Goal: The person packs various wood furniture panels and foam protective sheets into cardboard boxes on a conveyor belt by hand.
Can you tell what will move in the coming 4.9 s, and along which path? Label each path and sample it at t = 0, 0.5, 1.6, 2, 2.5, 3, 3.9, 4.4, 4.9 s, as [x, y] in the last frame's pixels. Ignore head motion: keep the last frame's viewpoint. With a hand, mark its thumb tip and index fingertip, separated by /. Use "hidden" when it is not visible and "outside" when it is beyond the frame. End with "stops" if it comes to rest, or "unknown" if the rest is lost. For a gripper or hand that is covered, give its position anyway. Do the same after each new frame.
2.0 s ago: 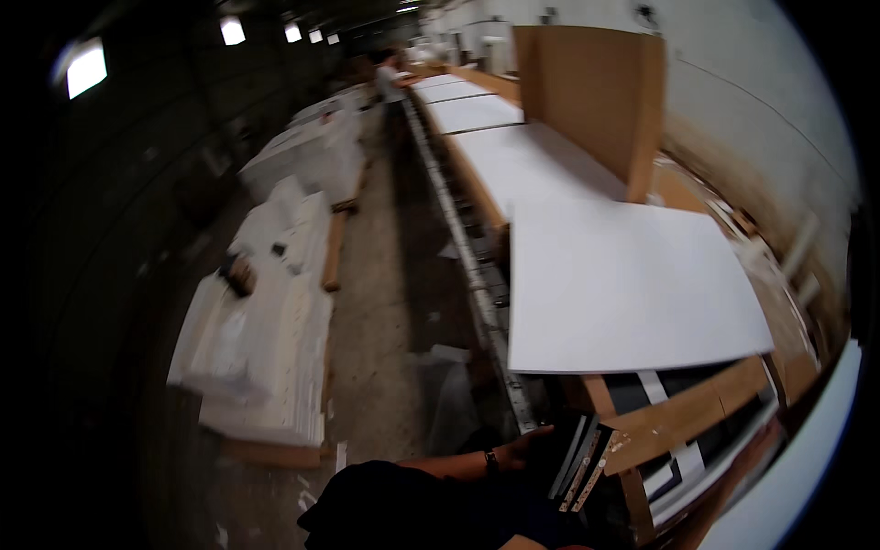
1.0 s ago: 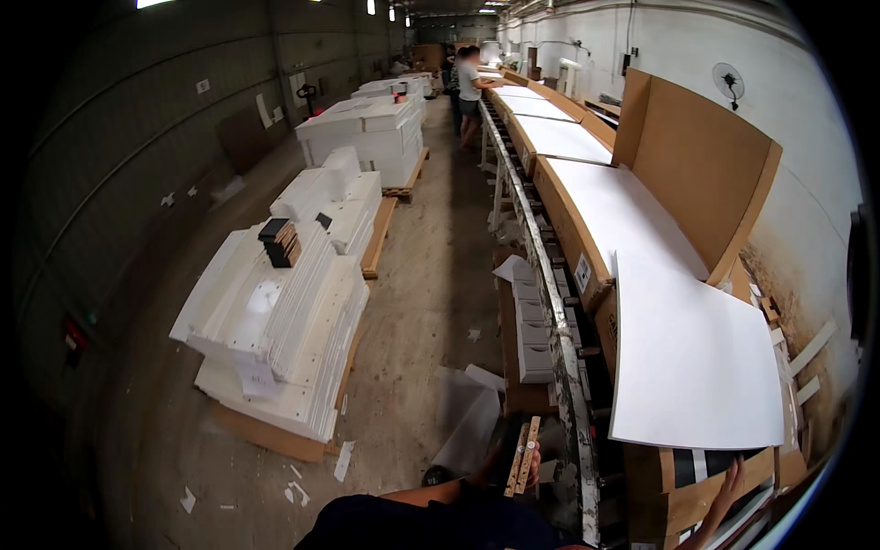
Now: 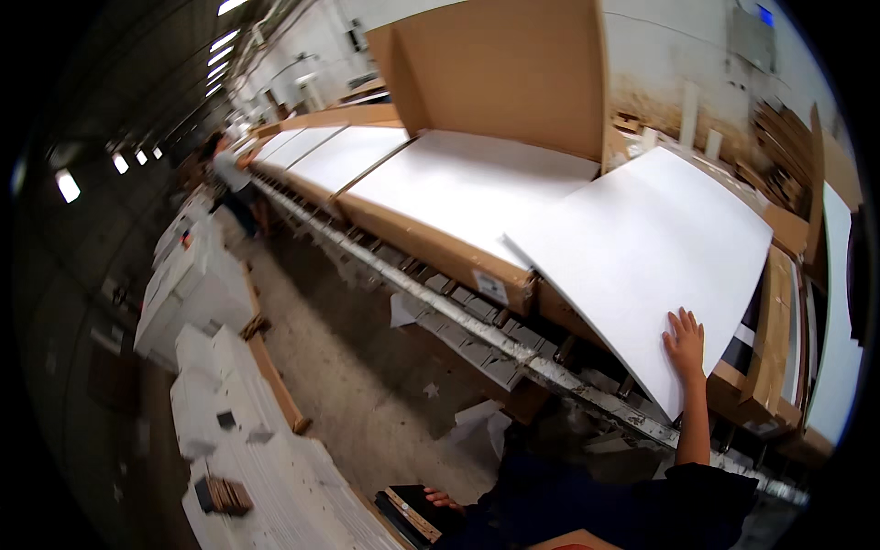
stack of small black wood panels: [413, 516] [395, 384] [366, 302] [362, 292] [375, 308] [388, 282] [424, 284] [416, 313] [369, 298]
large white foam sheet: [653, 261] [647, 259] [672, 258] stops
large white foam sheet: [467, 186] [467, 186] [467, 186] [467, 186] [481, 198] [467, 174] [549, 90] [535, 103] [446, 112]
left hand: [412, 487]/[417, 476] [410, 374]/[419, 365] [380, 295]/[383, 289] [377, 289]/[382, 283] [356, 311]/[375, 313] [369, 291]/[392, 285] [413, 289]/[432, 277] [408, 308]/[422, 297] [383, 294]/[386, 283]
right hand: [668, 336]/[675, 315] [577, 357]/[589, 317] [544, 244]/[566, 238] [560, 211]/[567, 216] [593, 232]/[606, 232] [567, 179]/[563, 189] [571, 221]/[579, 215] [466, 187]/[478, 184] [492, 193]/[495, 187]

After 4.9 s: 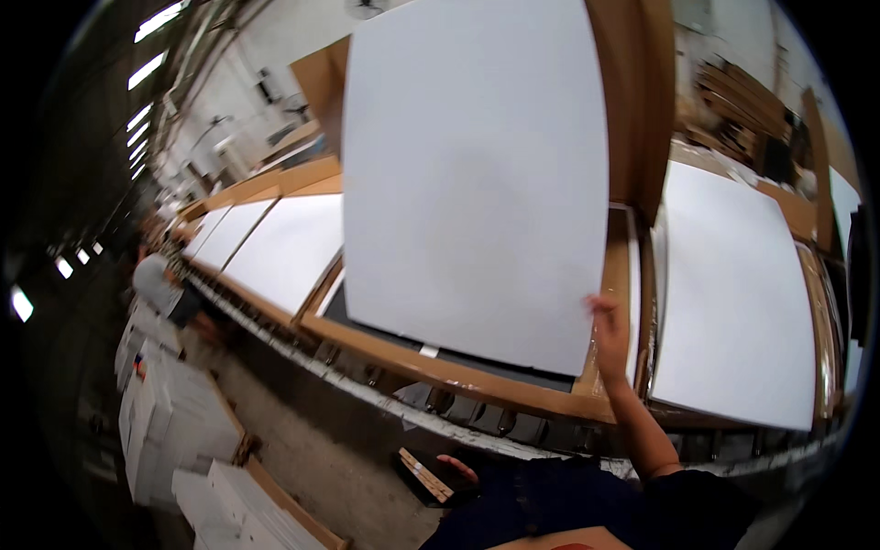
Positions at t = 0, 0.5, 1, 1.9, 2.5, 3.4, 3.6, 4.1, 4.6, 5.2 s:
stack of small black wood panels: [424, 477] [420, 406] [433, 360] [543, 416] [533, 419] [559, 329] [566, 348] [535, 379] [443, 376] [412, 384]
large white foam sheet: [474, 186] [435, 186] [439, 202] stops
long taped cardboard package: [616, 282] [616, 282] [616, 282] [616, 282] [616, 282] [634, 295] [614, 295] [613, 322] [552, 308] [541, 301]
left hand: [436, 462]/[440, 455] [433, 388]/[439, 384] [412, 341]/[439, 337] [535, 413]/[555, 400] [521, 416]/[543, 400] [550, 333]/[565, 345] [556, 334]/[571, 347] [523, 348]/[543, 363] [436, 349]/[461, 348] [425, 366]/[431, 360]
right hand: [584, 318]/[583, 304] [513, 295]/[538, 274] [617, 398]/[618, 368] [587, 408]/[588, 361] [580, 392]/[568, 359] [616, 341]/[642, 316] [644, 298]/[629, 296] [618, 320]/[616, 302] [568, 322]/[588, 299] [612, 300]/[618, 295]

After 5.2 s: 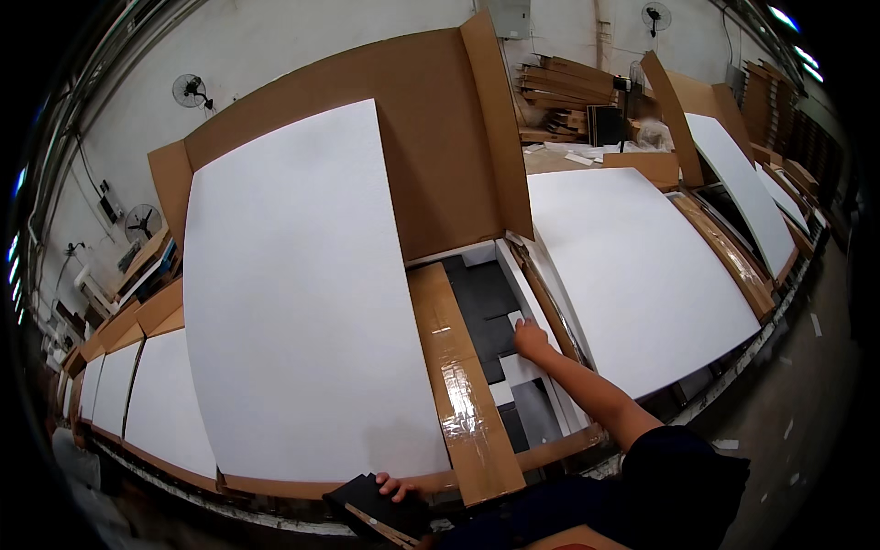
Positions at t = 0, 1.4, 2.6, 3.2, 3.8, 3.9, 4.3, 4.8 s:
stack of small black wood panels: [374, 511] [404, 514] [390, 512] [421, 498] outside outside outside outside
small white foam block: [517, 323] [539, 437] [539, 437] [539, 437] [539, 437] [539, 437] hidden hidden
small black wood panel: [498, 335] [505, 337] [520, 327] [459, 448] hidden hidden hidden hidden
left hand: [374, 488]/[377, 482] [386, 491]/[399, 485] [384, 486]/[383, 481] [412, 477]/[424, 464] [438, 541]/[452, 521] [445, 548]/[459, 529] outside outside
right hand: [514, 333]/[517, 326] [500, 338]/[511, 326] [512, 321]/[515, 318] [480, 437]/[474, 399] [513, 370]/[518, 336] [519, 370]/[520, 340] [521, 438]/[511, 424] outside

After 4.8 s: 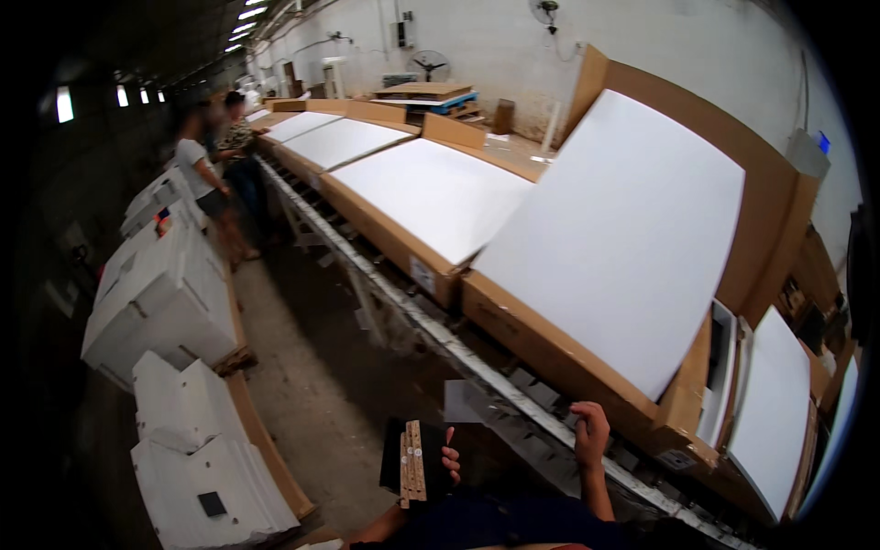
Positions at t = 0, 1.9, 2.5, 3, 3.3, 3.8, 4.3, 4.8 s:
stack of small black wood panels: [414, 461] [325, 232] [309, 240] [348, 244] [340, 247] [324, 239] [312, 233] [293, 217]
large white foam sheet: [433, 192] [433, 192] [426, 197] [428, 199] [431, 196] [385, 113] [406, 125] [332, 152]
left hand: [421, 444]/[451, 434] [315, 220]/[329, 227] [314, 239]/[323, 230] [350, 236]/[365, 231] [342, 238]/[358, 234] [327, 232]/[343, 226] [322, 225]/[332, 220] [311, 221]/[322, 216]
right hand: [580, 418]/[575, 411] [524, 207]/[522, 226] [523, 248]/[531, 266] [523, 235]/[525, 249] [522, 224]/[531, 238] [437, 122]/[454, 105] [386, 184]/[405, 191] [348, 197]/[344, 201]

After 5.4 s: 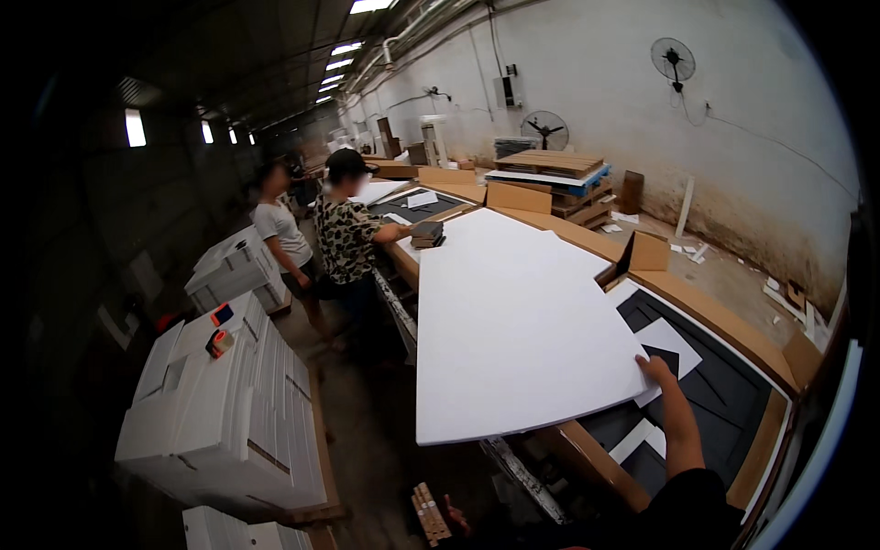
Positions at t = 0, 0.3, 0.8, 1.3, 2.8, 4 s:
stack of small black wood panels: [429, 513] [422, 509] [523, 505] [585, 450] [669, 455] [666, 466]
large white foam sheet: [516, 337] [536, 356] [628, 321] [581, 368] stops
left hand: [433, 497]/[454, 486] [436, 499]/[454, 488] [526, 483]/[549, 476] [583, 443]/[607, 435] [667, 426]/[674, 435] [669, 437]/[674, 441]
right hand: [634, 359]/[646, 365] [652, 428]/[654, 426] [663, 465]/[677, 460] [674, 464]/[684, 457] outside/[692, 518] outside/[692, 524]

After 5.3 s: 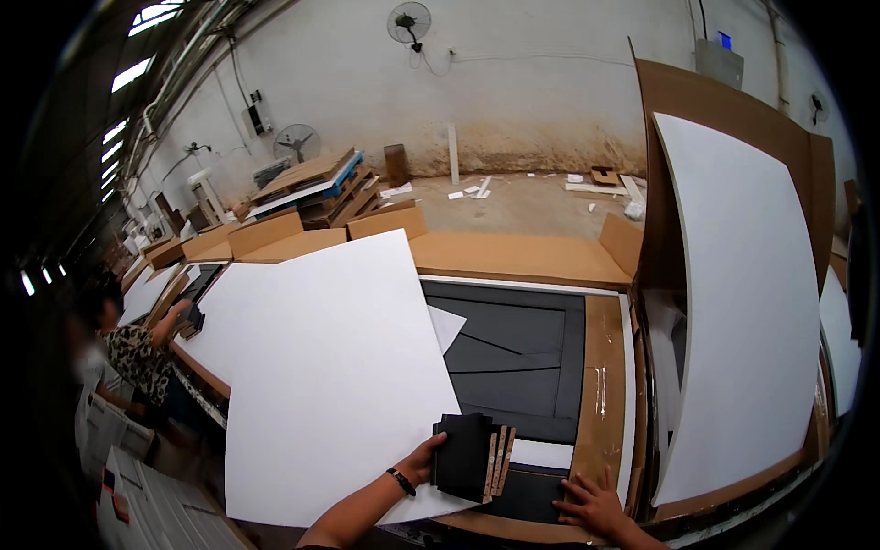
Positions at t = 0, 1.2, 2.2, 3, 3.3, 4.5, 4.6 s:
stack of small black wood panels: [473, 458] outside outside [560, 493] [565, 511] [428, 531] [460, 531]
long taped cardboard package: [601, 399] [601, 399] [601, 411] [606, 408] [615, 396] [540, 427] [540, 427]
left hand: [443, 432]/[463, 437] [549, 540]/[542, 528] outside/[544, 548] [523, 477]/[559, 470] [537, 488]/[567, 485] [439, 501]/[473, 484] [462, 498]/[503, 481]
right hand: [561, 521]/[556, 506] [568, 515]/[563, 478] [568, 511]/[562, 484] [606, 470]/[627, 441] [644, 417]/[622, 416] [590, 394]/[604, 385] [587, 394]/[606, 382]

